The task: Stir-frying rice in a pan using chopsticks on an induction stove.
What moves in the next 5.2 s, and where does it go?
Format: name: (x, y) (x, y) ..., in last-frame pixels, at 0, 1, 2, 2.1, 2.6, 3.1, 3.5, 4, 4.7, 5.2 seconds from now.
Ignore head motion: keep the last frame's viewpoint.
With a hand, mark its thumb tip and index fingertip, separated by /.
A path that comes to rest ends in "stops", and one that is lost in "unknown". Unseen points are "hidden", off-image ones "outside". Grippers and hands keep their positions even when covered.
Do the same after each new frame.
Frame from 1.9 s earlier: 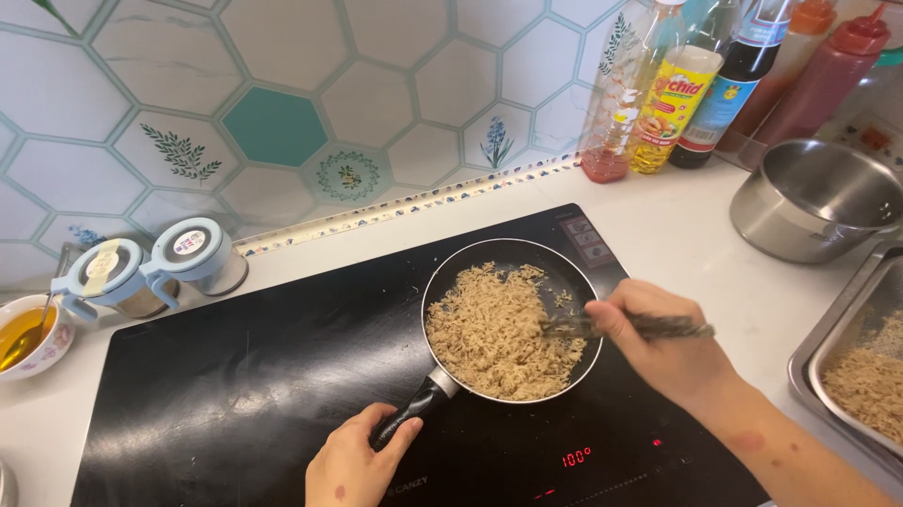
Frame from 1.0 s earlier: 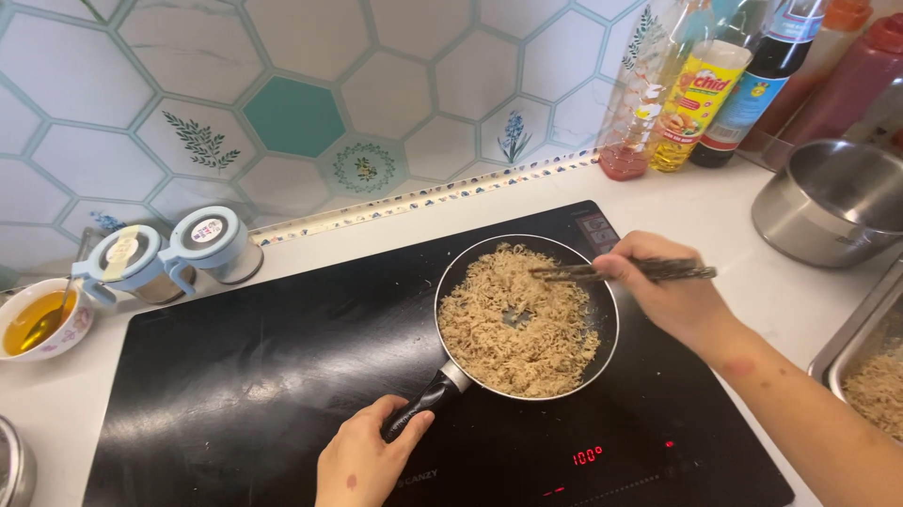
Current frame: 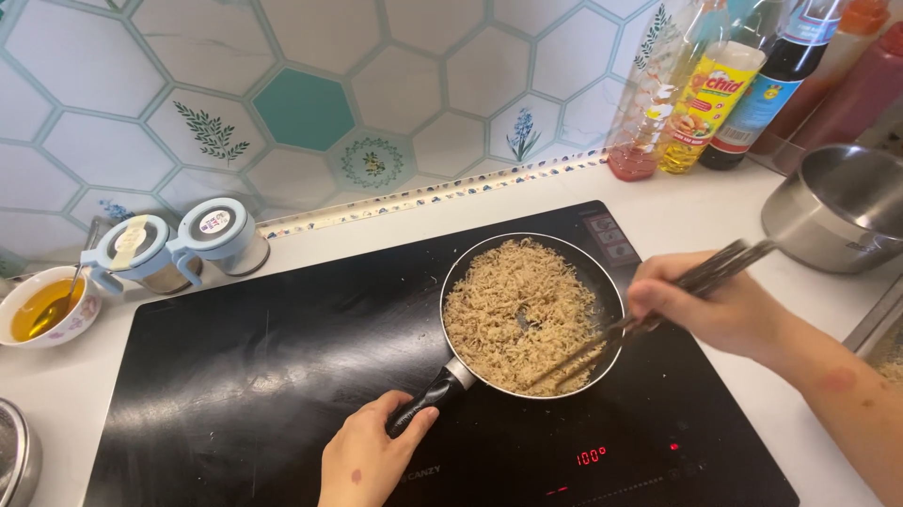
dark wooden chopstick: (662, 314) (584, 314) (617, 255) (617, 273) (655, 260) (641, 286) (673, 313) (636, 268) (601, 248) (579, 262)
dark wooden chopstick: (641, 311) (572, 303) (606, 248) (600, 267) (639, 251) (624, 279) (650, 305) (621, 260) (587, 240) (566, 257)
right hand: (636, 292)/(641, 315) (563, 293)/(571, 316) (593, 243)/(603, 253) (589, 261)/(593, 273) (631, 245)/(629, 255) (625, 270)/(618, 281) (647, 292)/(640, 307) (612, 257)/(611, 263) (573, 239)/(578, 243) (548, 257)/(548, 261)

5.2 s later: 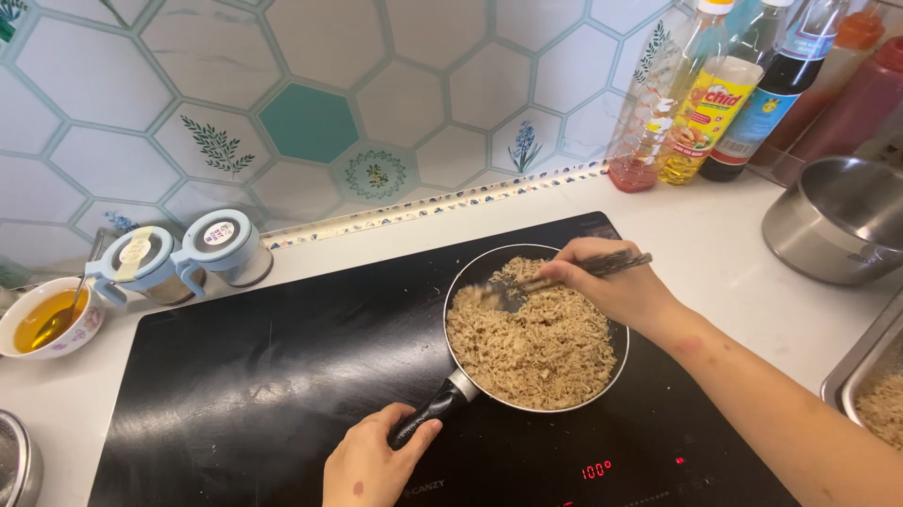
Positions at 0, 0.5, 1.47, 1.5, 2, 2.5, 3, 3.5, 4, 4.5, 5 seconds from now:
dark wooden chopstick: (580, 275) (628, 254) (672, 317) (677, 317) (627, 352) (655, 313) (654, 321) (630, 313) (603, 318) (605, 260) (592, 309)
dark wooden chopstick: (567, 270) (616, 246) (660, 306) (667, 305) (614, 343) (635, 306) (640, 317) (613, 310) (585, 309) (591, 252) (575, 306)
right hand: (550, 270)/(550, 273) (601, 240)/(605, 246) (640, 302)/(651, 312) (645, 297)/(660, 307) (592, 352)/(602, 351) (629, 308)/(628, 314) (637, 311)/(636, 323) (602, 315)/(609, 318) (572, 301)/(576, 315) (575, 247)/(578, 253) (563, 305)/(568, 311)

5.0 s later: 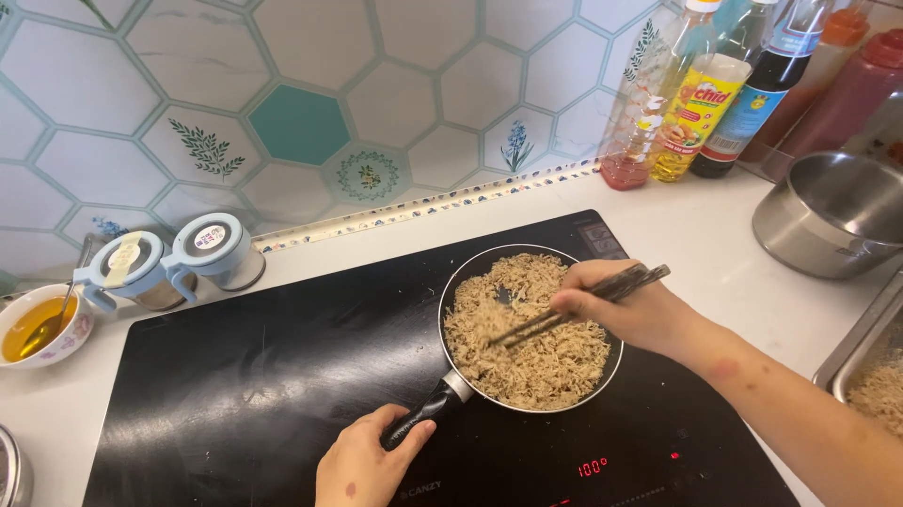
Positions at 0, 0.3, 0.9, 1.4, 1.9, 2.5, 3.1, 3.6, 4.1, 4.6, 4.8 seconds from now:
dark wooden chopstick: (586, 307) (619, 252) (607, 292) (603, 317) (539, 325) (412, 326) (432, 334) (440, 333) (450, 326) (444, 324) (426, 321)
dark wooden chopstick: (569, 304) (605, 247) (589, 287) (588, 307) (535, 317) (700, 272) (690, 297) (676, 305) (673, 300) (666, 297) (706, 293)
left hand: (431, 426)/(409, 424) (427, 425)/(404, 421) (429, 422)/(409, 421) (428, 425)/(407, 426) (500, 339)/(488, 299) (441, 291)/(433, 328) (446, 290)/(455, 336) (460, 292)/(473, 339) (463, 285)/(474, 338) (462, 285)/(471, 339) (440, 287)/(446, 336)
right hand: (557, 303)/(562, 309) (591, 242)/(595, 249) (582, 285)/(582, 291) (576, 298)/(578, 310) (511, 333)/(525, 321) (670, 248)/(667, 276) (686, 262)/(669, 301) (678, 263)/(661, 306) (679, 251)/(665, 298) (671, 251)/(658, 296) (696, 241)/(689, 291)

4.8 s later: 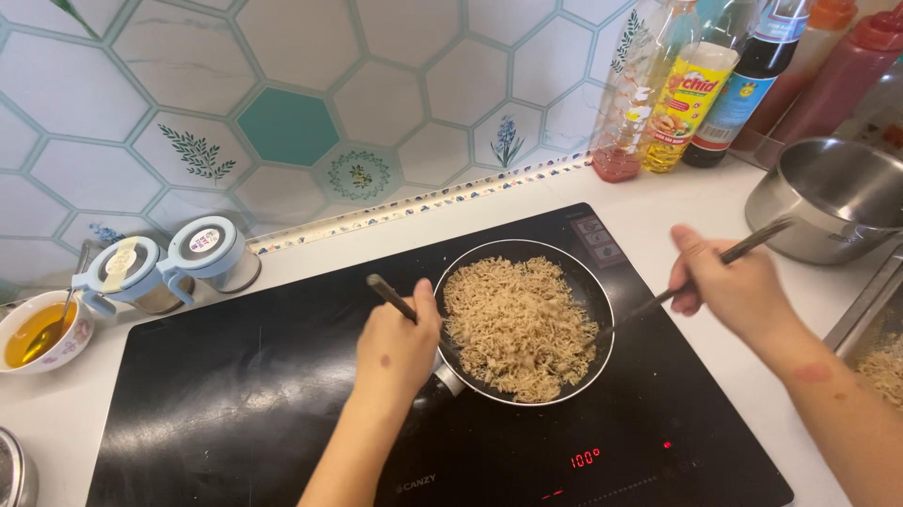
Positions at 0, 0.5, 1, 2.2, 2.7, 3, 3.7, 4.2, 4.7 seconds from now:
dark wooden chopstick: (415, 315) (406, 313) (422, 314) (446, 314) (440, 317) (441, 333) (426, 340) (427, 340) (451, 340)
dark wooden chopstick: (691, 282) (703, 272) (703, 276) (621, 284) (622, 285) (637, 296) (690, 319) (701, 310) (689, 297)
left hand: (427, 282)/(435, 330) (420, 274)/(431, 321) (433, 271)/(450, 319) (453, 275)/(459, 318) (448, 277)/(457, 322) (448, 287)/(459, 332) (438, 300)/(448, 345) (438, 295)/(449, 339) (456, 294)/(473, 341)
right hand: (680, 231)/(675, 281) (696, 222)/(684, 272) (705, 233)/(685, 277) (617, 266)/(604, 276) (613, 270)/(606, 287) (645, 274)/(627, 282) (674, 288)/(665, 316) (669, 275)/(666, 308) (689, 261)/(675, 298)

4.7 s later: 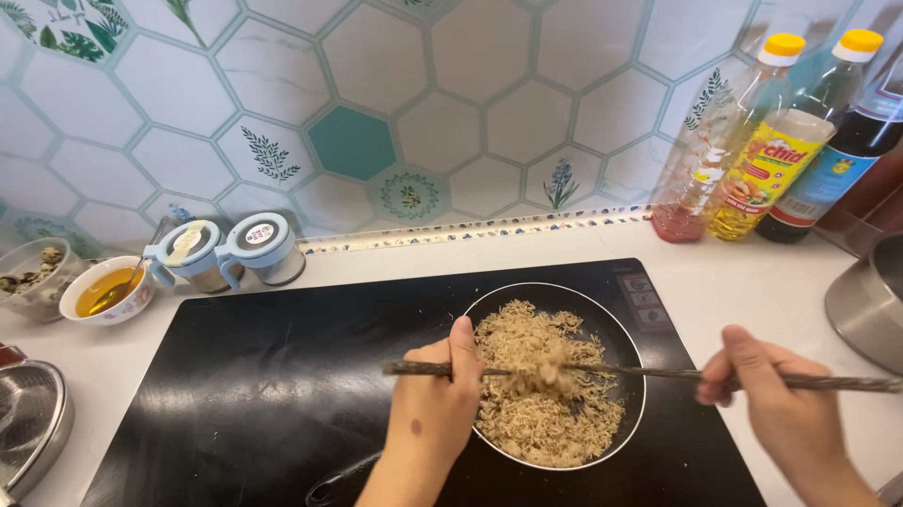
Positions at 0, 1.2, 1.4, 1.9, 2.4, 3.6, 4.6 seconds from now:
dark wooden chopstick: (453, 369) (451, 332) (471, 344) (470, 335) (440, 361) (462, 387) (432, 360)
dark wooden chopstick: (729, 376) (701, 332) (672, 343) (653, 318) (689, 345) (676, 395) (713, 356)
left hand: (466, 323)/(477, 374) (466, 293)/(478, 341) (481, 309)/(484, 353) (481, 296)/(484, 333) (455, 315)/(465, 364) (478, 349)/(490, 398) (446, 317)/(453, 372)
right hand: (735, 335)/(713, 373) (703, 292)/(684, 330) (661, 319)/(652, 344) (643, 299)/(630, 311) (677, 322)/(667, 347) (664, 364)/(653, 394) (701, 319)/(695, 356)

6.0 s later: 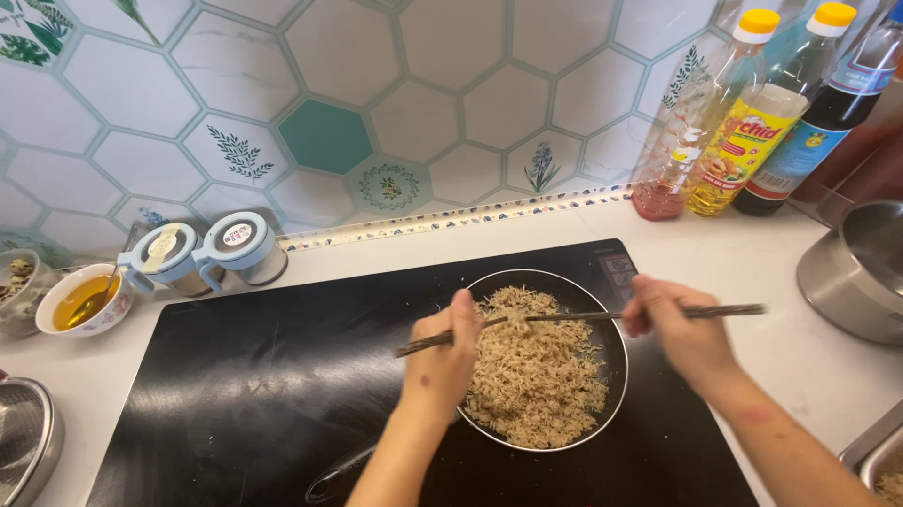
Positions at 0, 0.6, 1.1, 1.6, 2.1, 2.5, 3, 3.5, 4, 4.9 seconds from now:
dark wooden chopstick: (451, 335) (434, 347) (440, 337) (460, 341) (458, 338) (465, 354) (421, 332) (421, 324) (420, 313) (467, 326)
dark wooden chopstick: (643, 314) (691, 326) (664, 320) (666, 326) (649, 330) (631, 355) (671, 321) (705, 307) (693, 291) (634, 315)
left hand: (468, 294)/(475, 343) (450, 301)/(463, 356) (456, 297)/(469, 353) (472, 306)/(482, 356) (473, 305)/(479, 358) (480, 321)/(480, 367) (438, 296)/(443, 339) (437, 292)/(440, 345) (437, 275)/(446, 328) (480, 288)/(487, 331)
right hand: (644, 284)/(629, 311) (693, 291)/(675, 324) (664, 284)/(648, 317) (663, 288)/(651, 327) (648, 290)/(641, 329) (629, 310)/(632, 350) (668, 281)/(662, 319) (695, 257)/(692, 306) (697, 243)/(681, 289) (626, 287)/(617, 318)

